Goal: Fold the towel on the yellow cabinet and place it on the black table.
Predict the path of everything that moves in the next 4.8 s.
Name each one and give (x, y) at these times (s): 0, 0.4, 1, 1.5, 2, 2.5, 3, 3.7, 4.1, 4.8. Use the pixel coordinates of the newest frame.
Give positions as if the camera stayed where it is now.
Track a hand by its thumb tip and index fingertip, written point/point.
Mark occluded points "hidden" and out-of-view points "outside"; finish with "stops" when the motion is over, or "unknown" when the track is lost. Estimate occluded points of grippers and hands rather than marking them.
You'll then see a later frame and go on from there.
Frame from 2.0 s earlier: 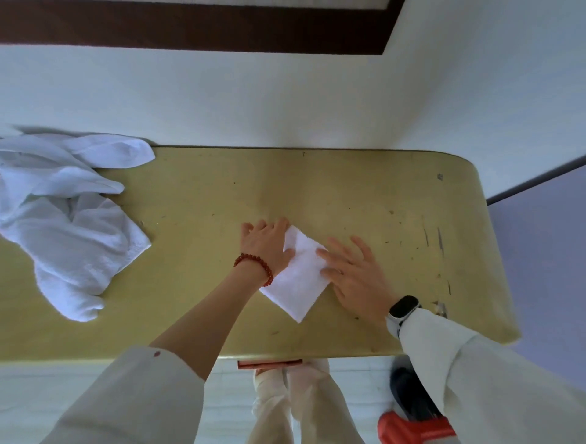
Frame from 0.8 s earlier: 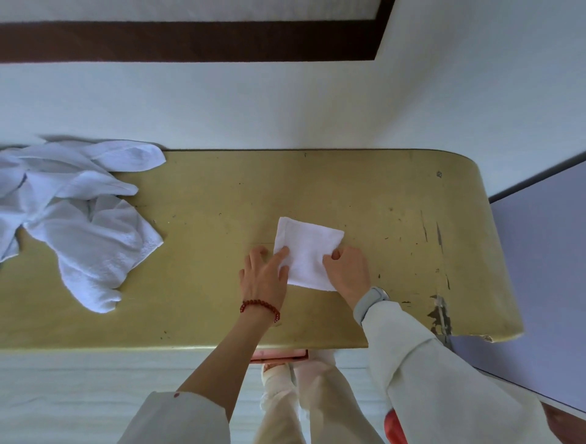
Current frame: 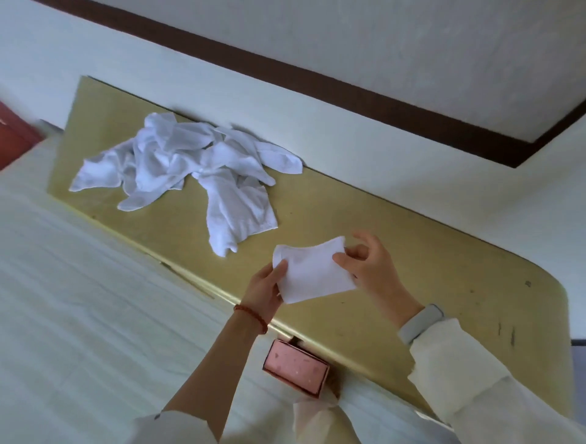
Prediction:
white folded towel: (313, 270) outside outside outside hidden hidden hidden outside hidden hidden
left hand: (286, 263)/(297, 261) outside outside unknown
right hand: (333, 254)/(343, 233) (32, 384)/(25, 389) outside outside unknown

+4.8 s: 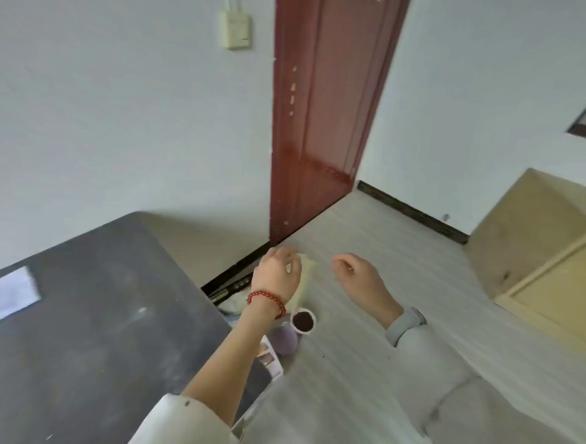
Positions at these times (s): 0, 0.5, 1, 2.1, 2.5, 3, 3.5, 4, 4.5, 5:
left hand: (295, 256)/(294, 250) outside outside outside outside outside outside outside outside outside
right hand: (337, 263)/(330, 261) outside outside outside outside outside outside outside outside outside

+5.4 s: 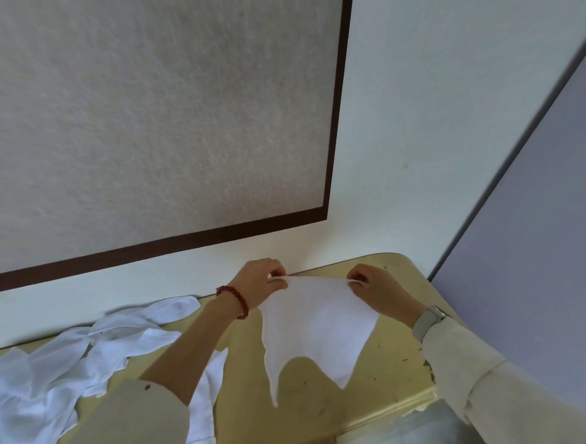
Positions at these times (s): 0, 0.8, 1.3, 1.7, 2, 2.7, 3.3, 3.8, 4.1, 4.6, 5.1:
white terry towel: (316, 325) (314, 351) (316, 368) (313, 367) (313, 366) (307, 366) (306, 365) (307, 363) (311, 366) stops
left hand: (287, 278)/(285, 277) (274, 388)/(281, 387) (270, 344)/(272, 342) (268, 336)/(270, 335) (268, 336)/(268, 336) (274, 343)/(276, 343) (273, 330)/(277, 333) (279, 350)/(283, 338) (293, 362)/(292, 343) (257, 361)/(256, 354) (265, 358)/(261, 362)
right hand: (350, 281)/(347, 283) (376, 389)/(370, 386) (362, 345)/(358, 342) (357, 338)/(353, 336) (356, 337)/(354, 334) (317, 339)/(317, 343) (318, 332)/(316, 339) (316, 357)/(314, 343) (322, 359)/(325, 342) (323, 368)/(319, 353) (315, 375)/(312, 359)

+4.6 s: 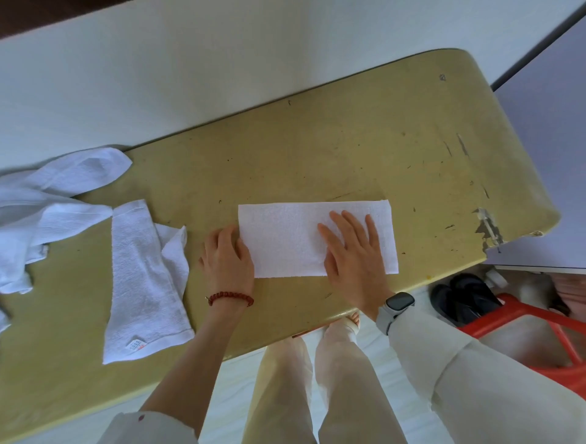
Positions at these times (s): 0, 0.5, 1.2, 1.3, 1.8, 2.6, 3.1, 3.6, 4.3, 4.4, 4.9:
white terry towel: (313, 239) (314, 241) (310, 262) (309, 265) (312, 262) (315, 264) (317, 266) (312, 270) (295, 139) (293, 73) (313, 210)
left hand: (236, 240)/(234, 228) (247, 234)/(243, 238) (263, 197)/(264, 196) (262, 196)/(263, 197) (258, 192)/(257, 198) (256, 209)/(250, 212) (254, 208)/(247, 210) (255, 217)/(250, 218) (235, 96)/(226, 97) (215, 19)/outside (278, 263)/(286, 263)
right hand: (332, 245)/(325, 224) (320, 253)/(315, 230) (296, 189)/(287, 169) (287, 184)/(276, 172) (290, 175)/(289, 179) (290, 181)/(293, 186) (291, 181)/(294, 183) (299, 193)/(300, 196) (357, 58)/(359, 73) outside (366, 256)/(365, 258)

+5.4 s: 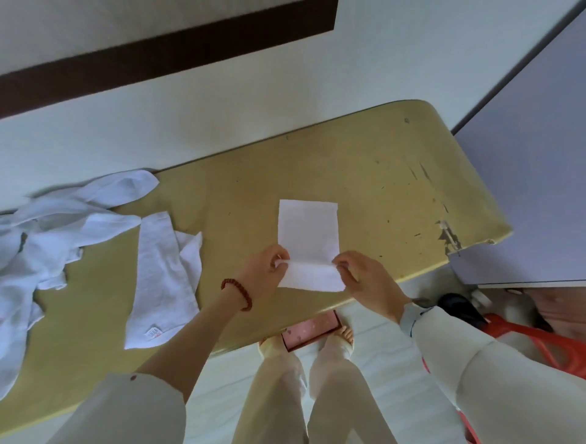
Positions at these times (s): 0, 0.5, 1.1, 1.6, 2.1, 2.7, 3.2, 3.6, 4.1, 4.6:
white terry towel: (309, 245) (307, 229) (305, 227) (306, 224) (308, 227) (308, 225) (306, 224) (308, 224) (250, 243) outside
left hand: (284, 261)/(288, 261) (280, 198)/(284, 197) (283, 191)/(287, 193) (277, 191)/(278, 181) (295, 233)/(287, 212) (295, 238)/(297, 214) (295, 236)/(295, 212) (293, 238)/(296, 213) (238, 251)/(248, 244) outside
right hand: (341, 263)/(334, 261) (335, 203)/(329, 200) (334, 199)/(329, 199) (337, 201)/(329, 194) (315, 228)/(317, 210) (336, 221)/(336, 230) (330, 226)/(330, 233) (327, 222)/(326, 225) (261, 221)/(251, 222) outside

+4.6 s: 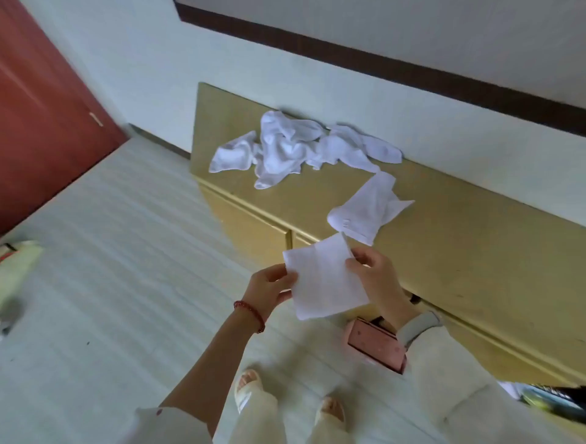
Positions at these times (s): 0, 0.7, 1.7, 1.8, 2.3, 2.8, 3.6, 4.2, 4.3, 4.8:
white terry towel: (325, 277) outside outside outside outside outside outside outside stops
left hand: (297, 278)/(303, 269) outside outside outside outside outside outside outside outside unknown
right hand: (348, 260)/(343, 255) outside outside outside outside outside outside outside outside unknown

